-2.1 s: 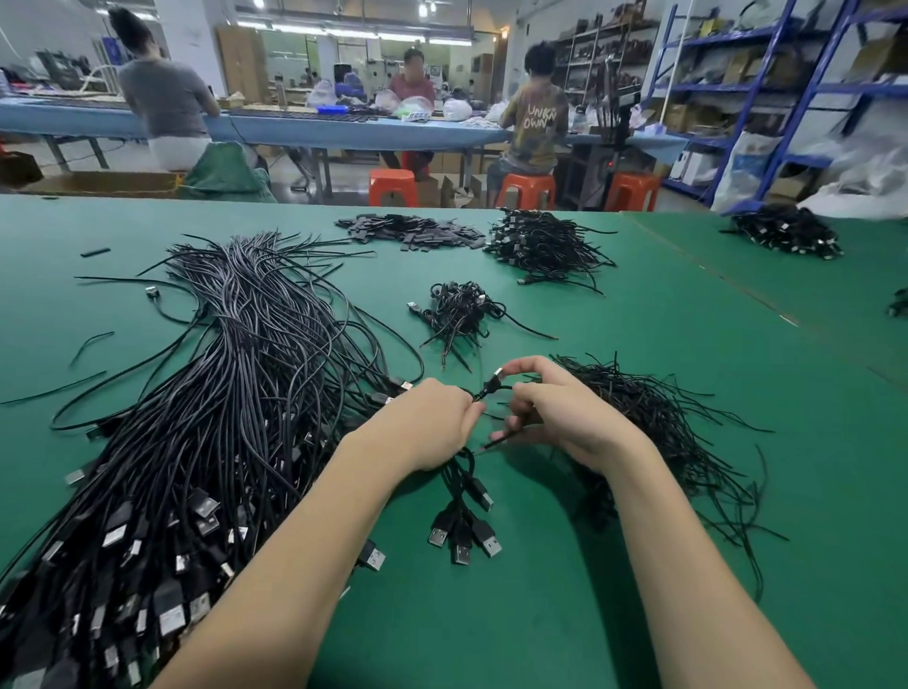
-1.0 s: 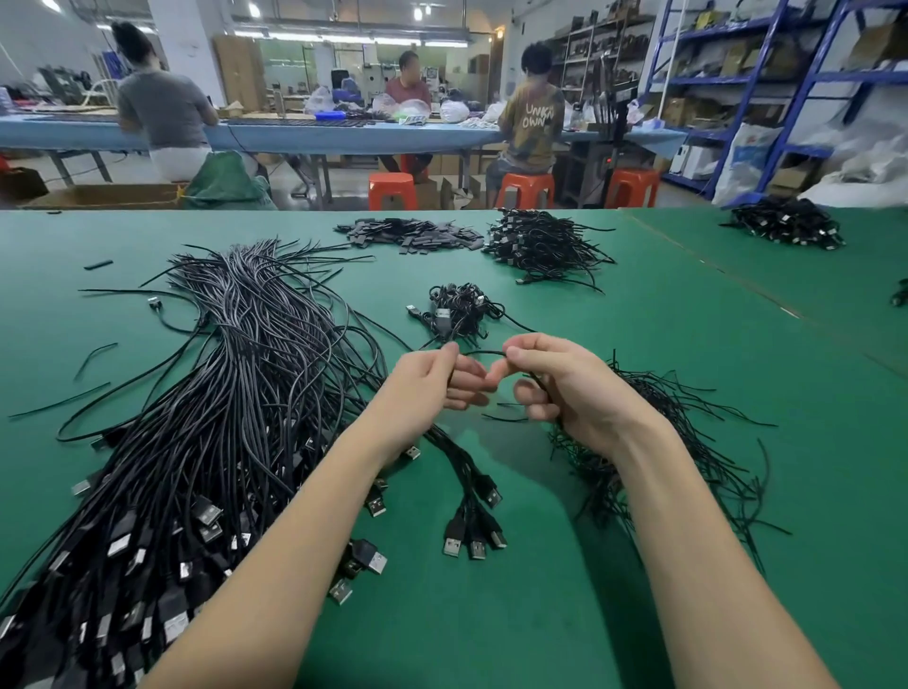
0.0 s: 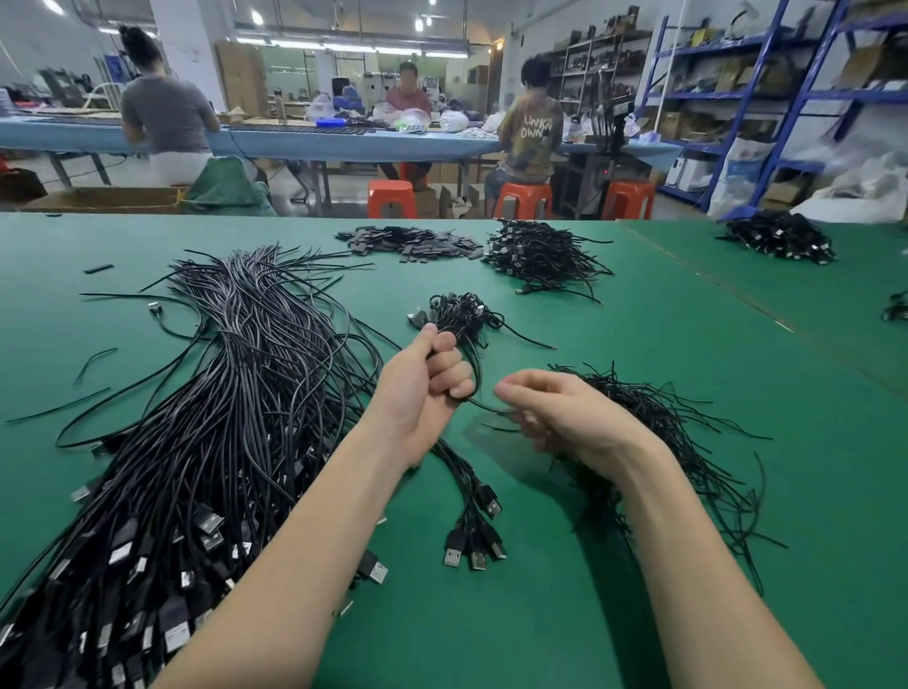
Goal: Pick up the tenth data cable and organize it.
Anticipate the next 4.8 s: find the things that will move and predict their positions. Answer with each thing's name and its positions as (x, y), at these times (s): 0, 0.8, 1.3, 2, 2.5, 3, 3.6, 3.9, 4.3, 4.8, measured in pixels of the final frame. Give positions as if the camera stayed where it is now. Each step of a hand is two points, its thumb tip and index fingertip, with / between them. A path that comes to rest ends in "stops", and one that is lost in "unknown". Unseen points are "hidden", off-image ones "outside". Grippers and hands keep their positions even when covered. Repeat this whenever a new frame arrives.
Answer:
black USB data cable: (463, 364) (486, 369) (507, 364) (471, 355) (480, 363) (473, 364) (514, 379) (524, 393) (477, 375) (482, 365)
black twist tie: hidden hidden hidden (530, 409) (478, 374) (483, 378) (514, 381) (508, 374) (491, 356) (494, 343)
left hand: (434, 325)/(437, 348) (485, 372)/(496, 375) (507, 364)/(508, 365) (462, 366)/(464, 372) (467, 374)/(465, 378) (462, 370)/(469, 367) (501, 381)/(496, 386) (513, 396)/(508, 397) (489, 369)/(486, 359) (487, 352)/(499, 348)
right hand: (490, 385)/(493, 399) (495, 352)/(493, 351) (502, 340)/(507, 347) (532, 413)/(532, 417) (491, 378)/(475, 375) (491, 384)/(494, 375) (526, 380)/(533, 353) (510, 367)/(516, 333) (495, 365)/(505, 354) (499, 347)/(500, 349)

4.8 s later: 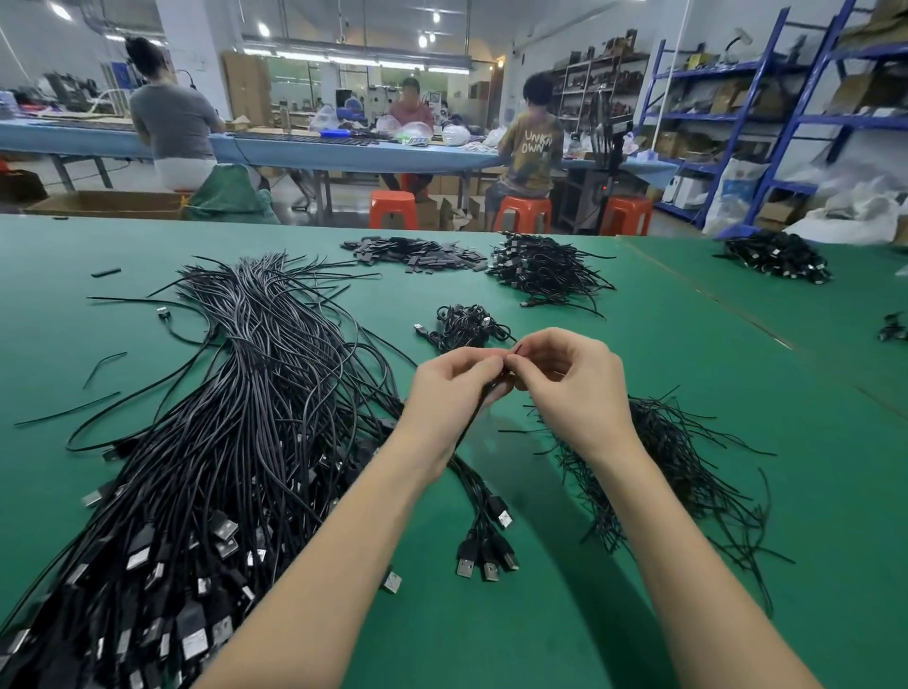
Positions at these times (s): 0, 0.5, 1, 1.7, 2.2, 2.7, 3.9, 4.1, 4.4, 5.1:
black USB data cable: (494, 376) (480, 358) (468, 369) (462, 375) (470, 374) (467, 377) (472, 380) (466, 376) (469, 380) (480, 318)
black twist tie: (506, 355) (494, 361) (486, 371) (475, 378) (482, 378) (478, 378) (482, 377) (477, 373) (477, 379) hidden
left hand: (499, 363)/(511, 360) (493, 360)/(486, 337) (480, 372)/(477, 362) (475, 375)/(473, 365) (480, 375)/(480, 363) (474, 376)/(472, 369) (482, 379)/(474, 366) (474, 369)/(469, 373) (477, 380)/(474, 375) (475, 298)/(474, 299)
right hand: (511, 359)/(512, 361) (495, 359)/(500, 356) (491, 379)/(491, 359) (478, 386)/(475, 383) (481, 385)/(488, 389) (484, 377)/(484, 382) (478, 378)/(480, 394) (485, 374)/(490, 366) (492, 383)/(487, 390) (492, 392)/(479, 404)

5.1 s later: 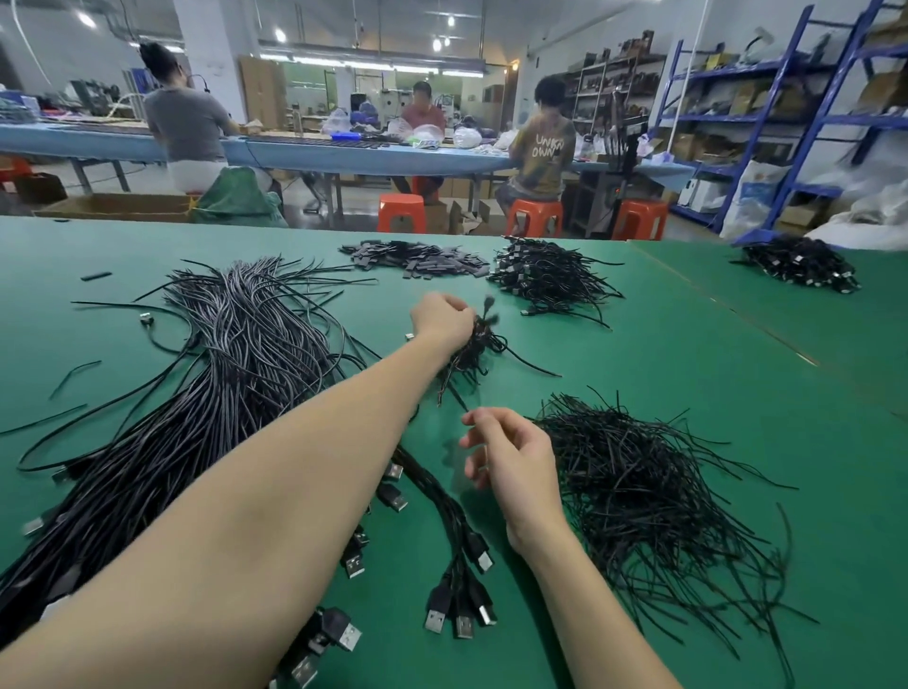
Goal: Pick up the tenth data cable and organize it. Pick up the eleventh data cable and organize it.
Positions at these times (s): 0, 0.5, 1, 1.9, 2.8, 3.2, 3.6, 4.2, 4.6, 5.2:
black USB data cable: hidden hidden (375, 470) (445, 468) (524, 473) (464, 428) (459, 440) (441, 397) (440, 399) (421, 380)
left hand: (467, 308)/(467, 308) (420, 387)/(405, 374) (358, 416)/(344, 378) (452, 405)/(428, 442) (538, 429)/(532, 476) (408, 344)/(448, 354) (396, 332)/(401, 349) (432, 340)/(493, 348) (448, 343)/(500, 372) (421, 330)/(468, 343)
right hand: (478, 414)/(463, 427) (475, 422)/(458, 433) (467, 433)/(453, 448) (482, 470)/(474, 459) (511, 392)/(517, 386) (469, 457)/(474, 478) (510, 483)/(504, 501) (470, 472)/(446, 468) (536, 405)/(541, 398) (463, 486)/(460, 472)

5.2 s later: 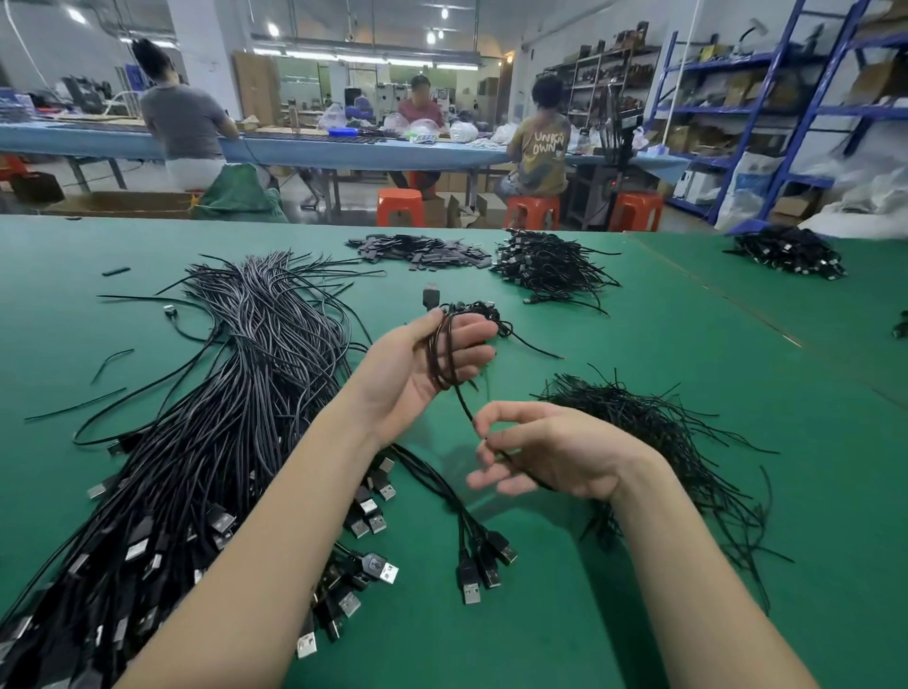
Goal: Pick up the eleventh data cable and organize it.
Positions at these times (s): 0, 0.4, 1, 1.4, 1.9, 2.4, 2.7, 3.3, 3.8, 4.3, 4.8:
black USB data cable: (443, 355) (479, 410) (467, 358) (457, 352) (483, 368) (489, 388) (498, 382) (496, 376) (494, 367) (522, 373) (478, 364)
left hand: (440, 311)/(483, 322) (487, 382)/(500, 427) (455, 322)/(495, 332) (434, 317)/(462, 326) (464, 327)/(488, 348) (487, 348)/(497, 389) (492, 344)/(505, 376) (482, 331)/(497, 367) (487, 359)/(497, 365) (509, 361)/(513, 370) (467, 366)/(467, 366)
right hand: (481, 448)/(479, 435) (516, 388)/(513, 380) (490, 398)/(487, 402) (485, 397)/(503, 382) (497, 362)/(504, 359) (506, 363)/(501, 364) (523, 340)/(519, 346) (513, 354)/(497, 367) (504, 349)/(490, 352) (519, 339)/(521, 369) (538, 453)/(561, 430)

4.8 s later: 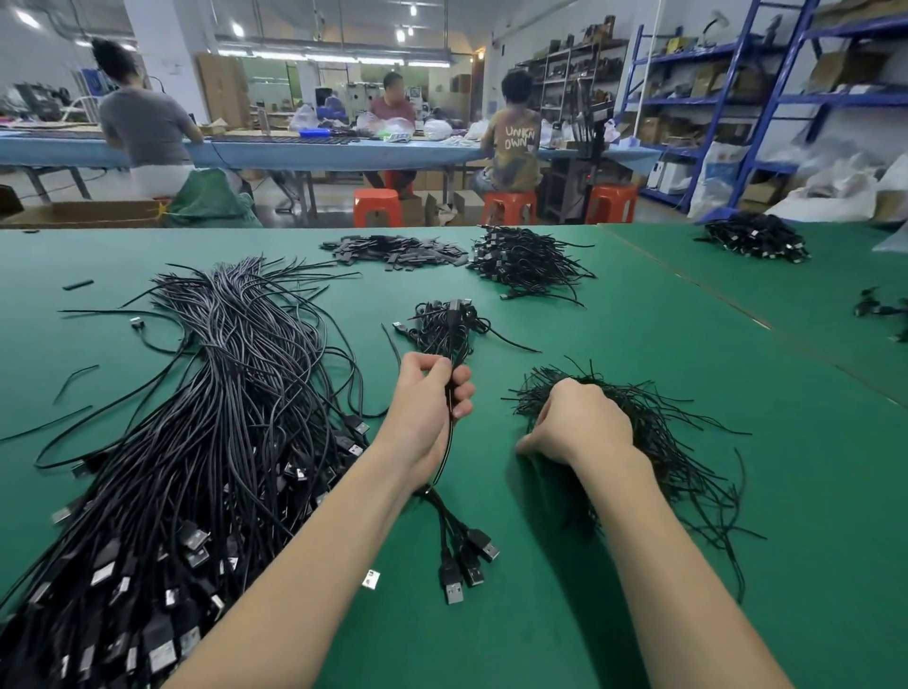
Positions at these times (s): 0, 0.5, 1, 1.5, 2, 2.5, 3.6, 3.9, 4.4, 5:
black USB data cable: (454, 362) (450, 363) (456, 368) (447, 359) (447, 355) (446, 357) (450, 358) (467, 354) (477, 369) (445, 378)
black twist tie: hidden hidden hidden (507, 431) (494, 377) (494, 379) (463, 369) (478, 363) (465, 356) (453, 357)
curved black twist tie: hidden hidden hidden hidden (516, 419) (486, 444) stops
left hand: (443, 365)/(443, 365) (437, 362)/(437, 361) (442, 361)/(444, 365) (434, 365)/(436, 366) (437, 361)/(437, 366) (434, 363)/(436, 367) (440, 355)/(446, 363) (459, 357)/(451, 369) (472, 370)/(464, 382) (458, 368)/(456, 359)
right hand: (518, 448)/(540, 424) (475, 430)/(492, 436) (446, 421)/(459, 441) (511, 440)/(523, 430) (499, 376)/(499, 385) (505, 392)/(501, 385) (472, 374)/(494, 372) (483, 370)/(492, 356) (477, 345)/(460, 344) (461, 354)/(457, 351)

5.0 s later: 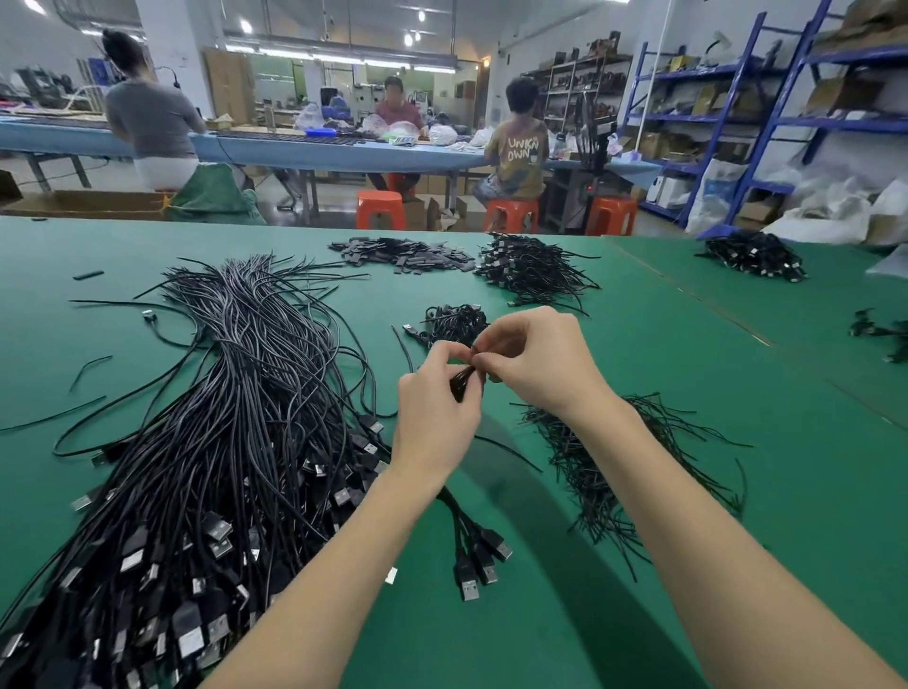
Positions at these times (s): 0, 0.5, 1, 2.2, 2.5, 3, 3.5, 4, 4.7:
black USB data cable: (463, 381) (464, 358) (461, 364) (481, 351) (459, 361) (456, 362) (459, 370) (470, 367) (467, 307)
left hand: (475, 371)/(475, 363) (471, 350)/(460, 343) (470, 357)/(460, 345) (478, 359)/(461, 341) (464, 356)/(450, 342) (463, 358)/(447, 347) (465, 365)/(453, 356) (472, 369)/(463, 361) (475, 304)/(464, 295)
right hand: (479, 358)/(476, 355) (480, 345)/(485, 337) (497, 370)/(489, 349) (487, 362)/(487, 368) (481, 368)/(488, 353) (477, 374)/(478, 363) (480, 375)/(480, 367) (481, 375)/(480, 381) (482, 402)/(480, 424)

